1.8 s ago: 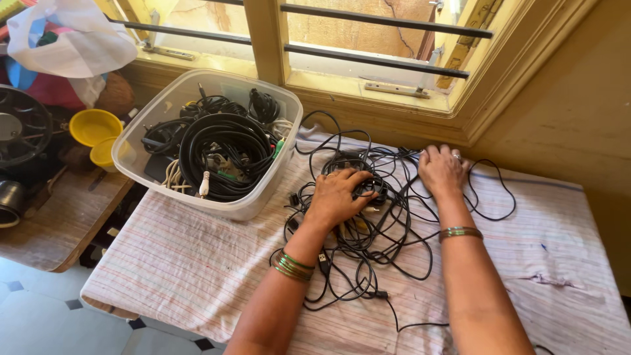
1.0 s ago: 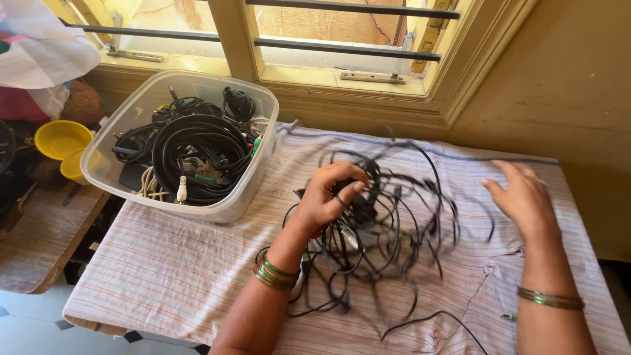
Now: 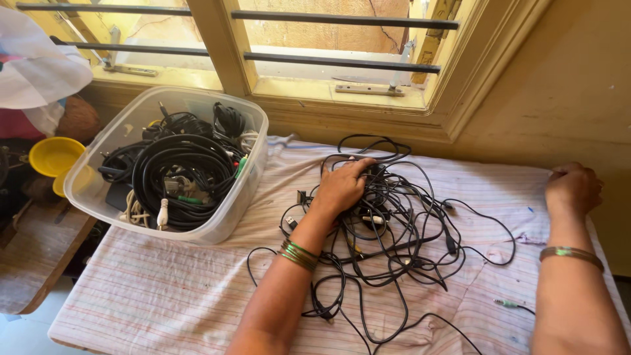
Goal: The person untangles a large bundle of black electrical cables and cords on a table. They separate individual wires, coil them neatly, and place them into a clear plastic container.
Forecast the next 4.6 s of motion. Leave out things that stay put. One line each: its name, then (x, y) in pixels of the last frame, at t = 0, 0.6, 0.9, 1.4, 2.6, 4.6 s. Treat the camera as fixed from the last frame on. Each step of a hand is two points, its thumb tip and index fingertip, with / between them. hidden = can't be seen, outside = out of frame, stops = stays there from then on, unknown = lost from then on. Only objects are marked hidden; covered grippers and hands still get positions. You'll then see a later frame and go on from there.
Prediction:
tangled bundle of black cables: (380, 219) (367, 233) (356, 261) (355, 248) (348, 252) (311, 232)
thick black power cord: hidden hidden hidden hidden (553, 202) (572, 139)
black charger adapter with cord: (374, 209) (382, 210) (373, 234) hidden (330, 197) (330, 197)
left hand: (363, 177)/(372, 159) (352, 174)/(369, 163) (337, 196)/(351, 193) (380, 238)/(394, 231) (286, 182)/(287, 166) (325, 218)/(324, 182)
right hand: (554, 173)/(561, 172) (411, 252)/(431, 212) (386, 277)/(397, 236) (414, 243)/(432, 206) outside (611, 210)/(590, 209)

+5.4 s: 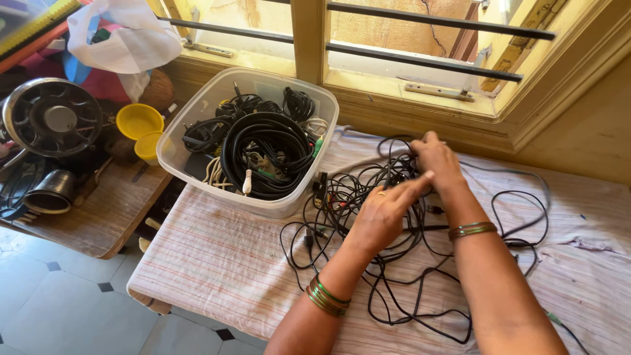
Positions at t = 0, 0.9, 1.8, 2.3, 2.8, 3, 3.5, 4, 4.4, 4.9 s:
tangled bundle of black cables: (360, 205) (382, 225) (382, 217) (387, 223) stops
thick black power cord: (493, 172) outside (580, 220) (585, 219) (501, 197) (419, 225) (445, 241) (402, 214) (424, 217) (355, 190)
left hand: (397, 204)/(430, 172) (397, 198)/(400, 163) (390, 197)/(390, 169) (399, 198)/(402, 181) (423, 207)/(419, 215) (384, 182)/(407, 169) (436, 220)/(445, 227) (395, 182)/(442, 186) (428, 206)/(439, 216) (342, 166)/(383, 148)
right hand: (421, 156)/(413, 148) outside (491, 199)/(485, 194) (468, 216)/(458, 210) (504, 205)/(496, 197) (447, 217)/(435, 210) (453, 250)/(454, 243) (418, 239)/(413, 236) (456, 242)/(457, 240) (400, 259)/(398, 262)

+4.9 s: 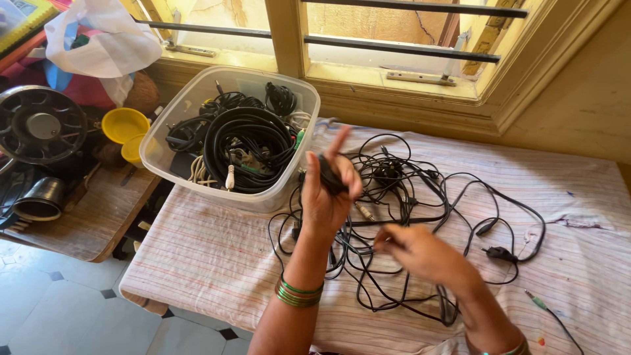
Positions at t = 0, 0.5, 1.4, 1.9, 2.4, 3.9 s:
thick black power cord: (330, 177) (421, 231) (308, 166) (330, 164) (414, 250) (409, 229)
left hand: (312, 154)/(353, 134) (428, 247)/(435, 251) (313, 154)/(304, 125) (355, 160)/(335, 131) (410, 241)/(443, 262) (393, 209)/(427, 237)
right hand: (379, 243)/(378, 247) (451, 214)/(446, 212) (610, 208)/(602, 196) (610, 195)/(600, 188) (570, 149)/(569, 144) (431, 197)/(428, 189)

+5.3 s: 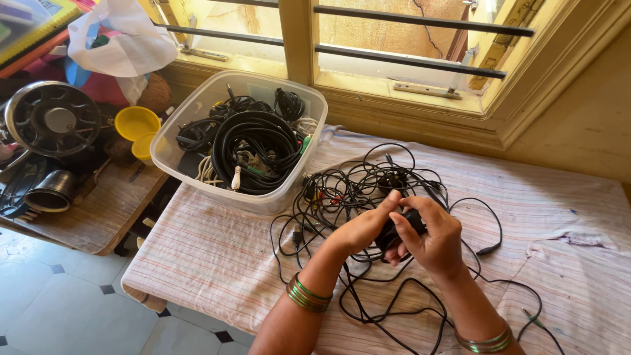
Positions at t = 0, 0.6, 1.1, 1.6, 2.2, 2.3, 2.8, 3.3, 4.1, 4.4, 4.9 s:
thick black power cord: (402, 229) (413, 226) (421, 218) (408, 212) (403, 207) (408, 207) (398, 200) (397, 199) (386, 191) stops
left hand: (390, 191)/(402, 242) (405, 221)/(415, 230) (415, 208)/(427, 192) (399, 194)/(409, 177) (395, 187)/(400, 173) (399, 188)/(402, 176) (386, 184)/(384, 171) (392, 191)/(384, 173) (374, 177)/(376, 172) (367, 174)/(375, 170) (387, 184)/(379, 172)
right hand: (392, 215)/(404, 203) (425, 202)/(426, 205) (441, 190)/(434, 192) (425, 193)/(418, 183) (407, 205)/(401, 196) (407, 205)/(404, 197) (397, 219)/(388, 199) (398, 214)/(393, 199) (393, 214)/(391, 195) (393, 205)/(389, 188) (400, 201)/(394, 180)

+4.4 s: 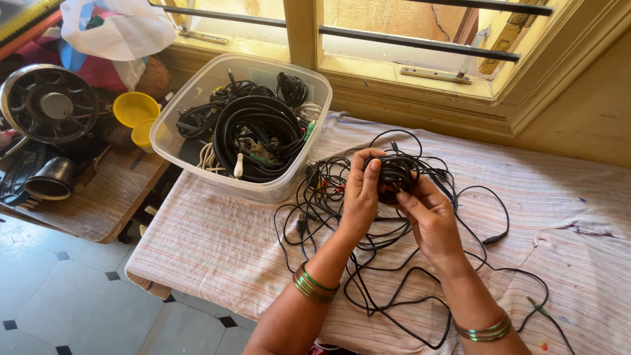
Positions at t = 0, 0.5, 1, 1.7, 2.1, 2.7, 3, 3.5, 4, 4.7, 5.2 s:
tangled bundle of black cables: (343, 199) (343, 199) (343, 199) (343, 199) (343, 199) (343, 199) (346, 198) (335, 188) (339, 187) (356, 201) (363, 199)
thick black power cord: (395, 177) (397, 176) (393, 172) (404, 188) (395, 185) (398, 166) (342, 123) (263, 66) (247, 68) (259, 78) (259, 78)
left hand: (374, 162)/(382, 158) (395, 172)/(387, 160) (396, 172)/(380, 157) (404, 180)/(398, 159) (389, 170)/(391, 157) (377, 164)/(380, 152) (385, 173)/(385, 168) (391, 171)/(387, 168) (390, 178)/(387, 175) (384, 173)/(386, 159) (394, 187)/(396, 181)
right hand: (401, 194)/(397, 177) (408, 190)/(402, 169) (404, 187)/(400, 166) (413, 184)/(416, 165) (395, 193)/(402, 166) (405, 165)/(402, 144) (342, 124)/(345, 93) (257, 73)/(260, 39) (255, 79)/(234, 51) (437, 186)/(438, 168) (437, 195)/(436, 182)

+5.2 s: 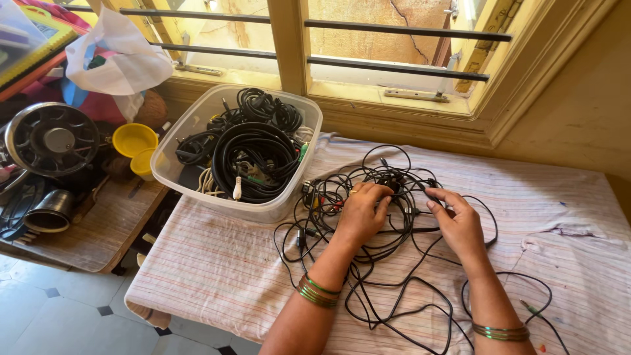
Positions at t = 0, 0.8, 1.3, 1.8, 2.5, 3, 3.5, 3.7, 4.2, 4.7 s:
tangled bundle of black cables: (360, 212) (356, 212) (357, 214) (357, 216) (369, 220) (373, 234) (370, 227) (368, 225) (376, 224) (367, 220)
black charger adapter with cord: (392, 183) (392, 183) (392, 183) (392, 183) (405, 191) (410, 212) (408, 196) (407, 197) (432, 203) (626, 221)
left hand: (388, 199)/(390, 193) (405, 217)/(412, 194) (404, 215)/(412, 199) (403, 210)/(412, 196) (400, 218)/(410, 208) (409, 233)/(400, 203) (426, 218)/(392, 185) (414, 213)/(397, 183) (415, 218)/(418, 166) (384, 200)/(372, 151)
right hand: (429, 204)/(427, 193) (424, 205)/(424, 194) (423, 206)/(422, 195) (422, 207)/(421, 195) (436, 203)/(433, 190) (434, 211)/(431, 202) (426, 208)/(414, 196) (425, 206)/(413, 193) (423, 213)/(433, 189) (607, 215)/outside

